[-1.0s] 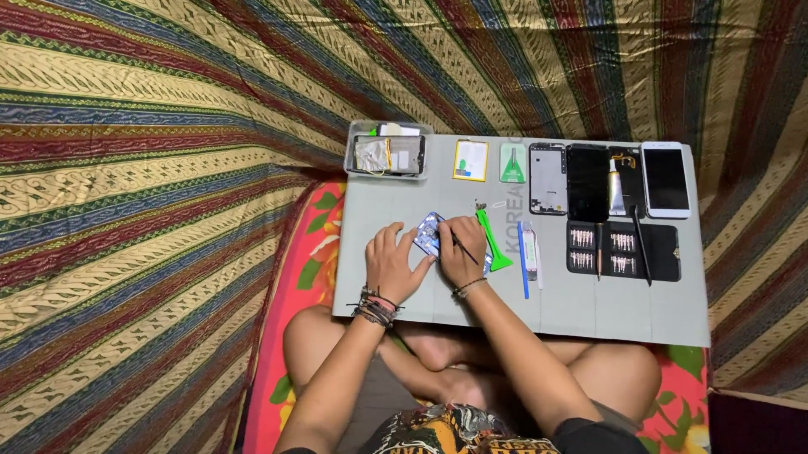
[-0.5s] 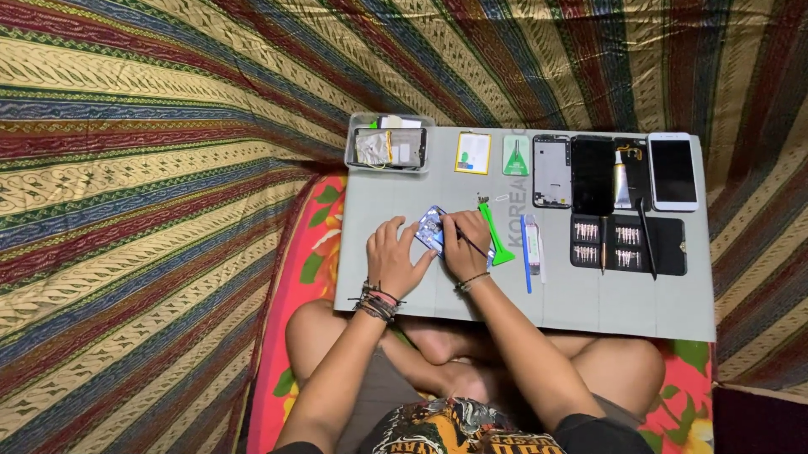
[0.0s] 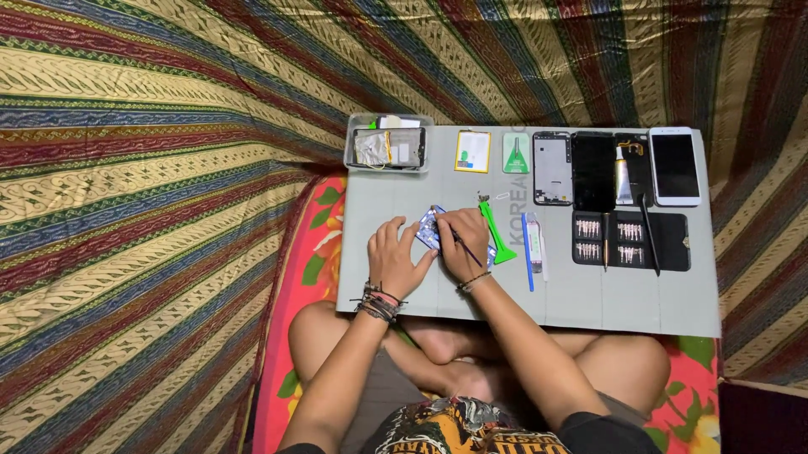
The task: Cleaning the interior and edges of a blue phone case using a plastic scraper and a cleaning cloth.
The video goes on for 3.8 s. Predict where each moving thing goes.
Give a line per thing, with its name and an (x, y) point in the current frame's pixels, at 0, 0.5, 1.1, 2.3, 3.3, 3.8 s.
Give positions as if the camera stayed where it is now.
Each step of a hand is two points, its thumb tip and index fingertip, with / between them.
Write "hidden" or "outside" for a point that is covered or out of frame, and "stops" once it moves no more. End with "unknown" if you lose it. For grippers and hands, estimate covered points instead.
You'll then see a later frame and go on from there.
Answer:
thin black cleaning tool: (462, 245) (457, 247) (461, 244) (461, 241) (482, 235) (453, 254)
right hand: (438, 217)/(433, 218) (436, 220)/(430, 218) (444, 221)/(434, 220) (439, 217)/(434, 222) (457, 214)/(454, 219) (438, 232)/(433, 229)

